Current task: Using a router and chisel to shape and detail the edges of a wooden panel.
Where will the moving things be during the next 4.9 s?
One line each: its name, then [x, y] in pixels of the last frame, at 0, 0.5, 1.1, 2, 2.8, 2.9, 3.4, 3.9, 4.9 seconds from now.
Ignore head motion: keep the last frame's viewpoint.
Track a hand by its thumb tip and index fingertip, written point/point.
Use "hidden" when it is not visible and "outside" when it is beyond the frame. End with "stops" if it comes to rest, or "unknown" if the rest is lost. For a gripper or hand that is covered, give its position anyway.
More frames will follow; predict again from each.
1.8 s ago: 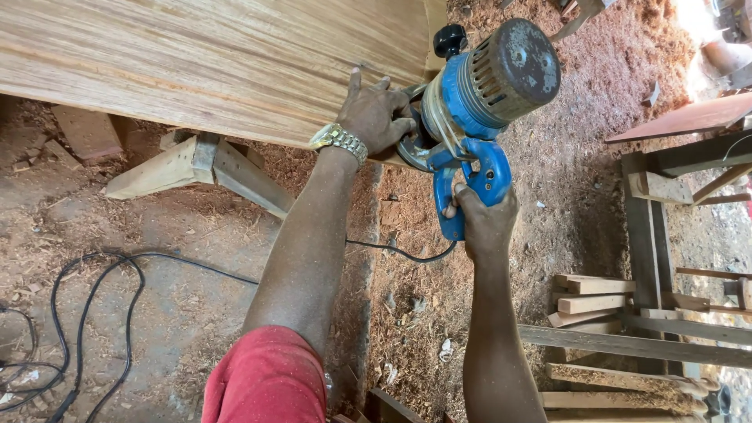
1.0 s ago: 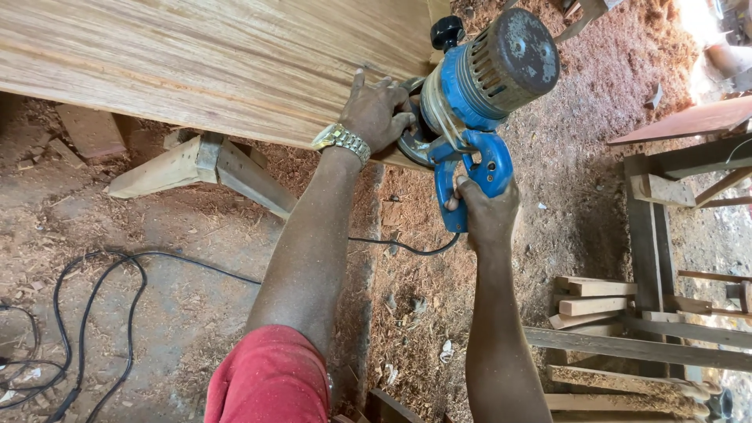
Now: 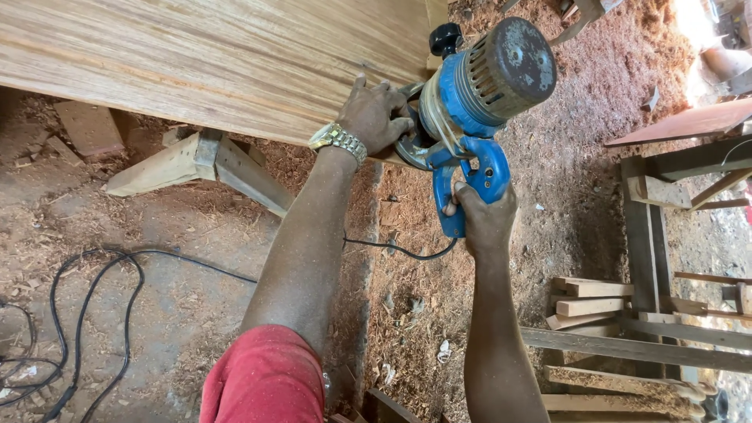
blue electric router: [474, 98] [471, 91] [470, 87] [472, 100] [479, 109] [478, 111] [475, 102] [475, 108] [476, 114]
right hand: [459, 183]/[470, 169] [458, 177]/[472, 157] [459, 171]/[468, 161] [459, 185]/[471, 153] [462, 193]/[475, 160] [462, 193]/[478, 163] [460, 186]/[472, 158] [460, 192]/[469, 176] [455, 199]/[469, 162]

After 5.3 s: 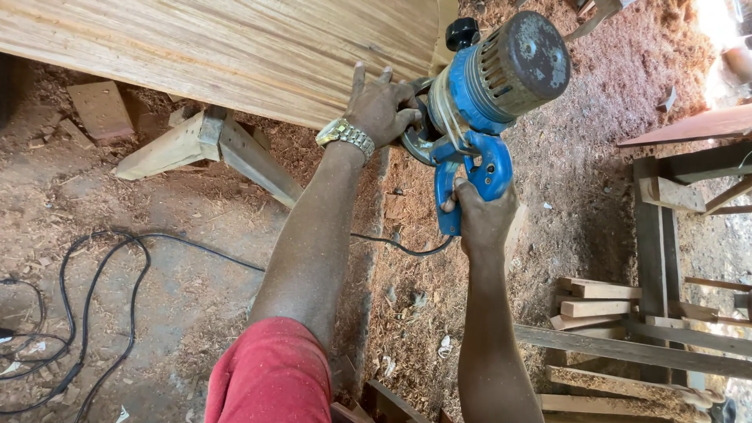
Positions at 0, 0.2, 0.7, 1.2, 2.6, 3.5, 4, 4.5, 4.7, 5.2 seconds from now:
blue electric router: [481, 93] [480, 95] [480, 96] [478, 91] [477, 97] [476, 88] [476, 79] [536, 134] [572, 191] [610, 242]
left hand: [421, 115]/[413, 107] [420, 116]/[412, 106] [416, 117]/[413, 112] [419, 115]/[411, 110] [416, 118]/[410, 114] [416, 113]/[409, 109] [417, 107]/[411, 97] [376, 100]/[385, 81] [383, 112]/[394, 97] [410, 135]/[410, 100]
right hand: [462, 184]/[474, 141] [460, 185]/[475, 142] [459, 188]/[474, 144] [458, 182]/[472, 140] [455, 183]/[471, 157] [458, 177]/[469, 150] [460, 168]/[475, 129] [517, 225]/[538, 211] [553, 278]/[574, 265] [582, 325]/[598, 316]

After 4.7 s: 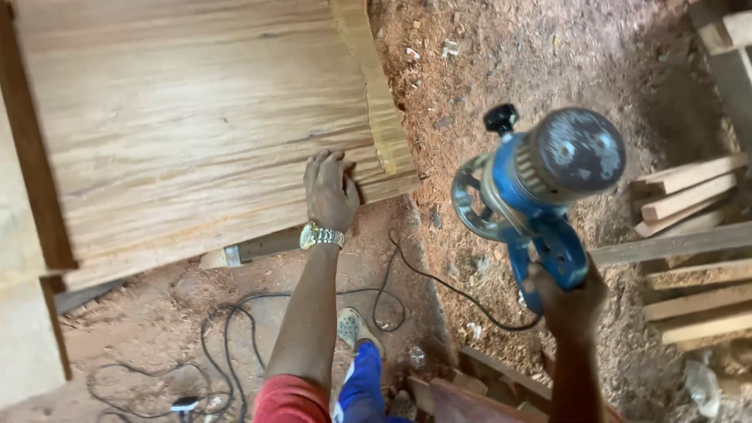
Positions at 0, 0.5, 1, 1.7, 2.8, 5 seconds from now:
blue electric router: [529, 179] [578, 215] [586, 175] [567, 128] [560, 140] [233, 414]
left hand: [345, 176]/[348, 160] [375, 183]/[364, 152] [378, 192]/[386, 170] [390, 168]/[332, 137] [429, 246]/[420, 219] unknown
right hand: [534, 265]/[552, 246] [568, 303]/[581, 290] [591, 264]/[598, 240] [593, 190]/[593, 177] [589, 190]/[590, 186] [346, 362]/[302, 347]

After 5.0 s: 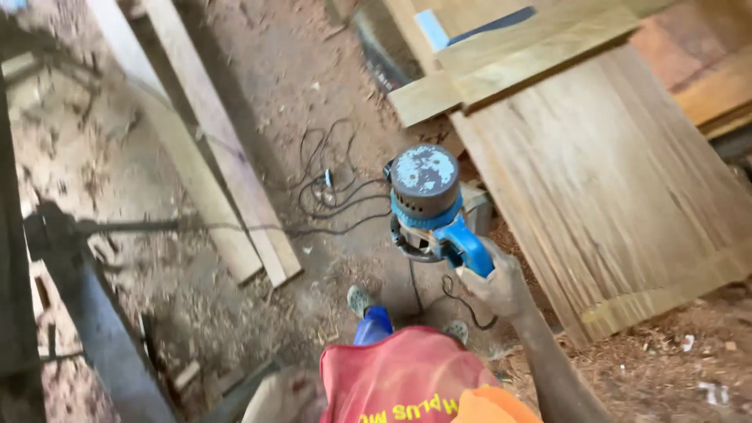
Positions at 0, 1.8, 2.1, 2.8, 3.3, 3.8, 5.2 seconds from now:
blue electric router: [427, 206] [180, 173] [102, 168] outside outside outside outside
right hand: [459, 273]/[463, 243] [216, 180]/[219, 167] [155, 194]/[164, 182] [41, 206]/[46, 193] outside outside outside

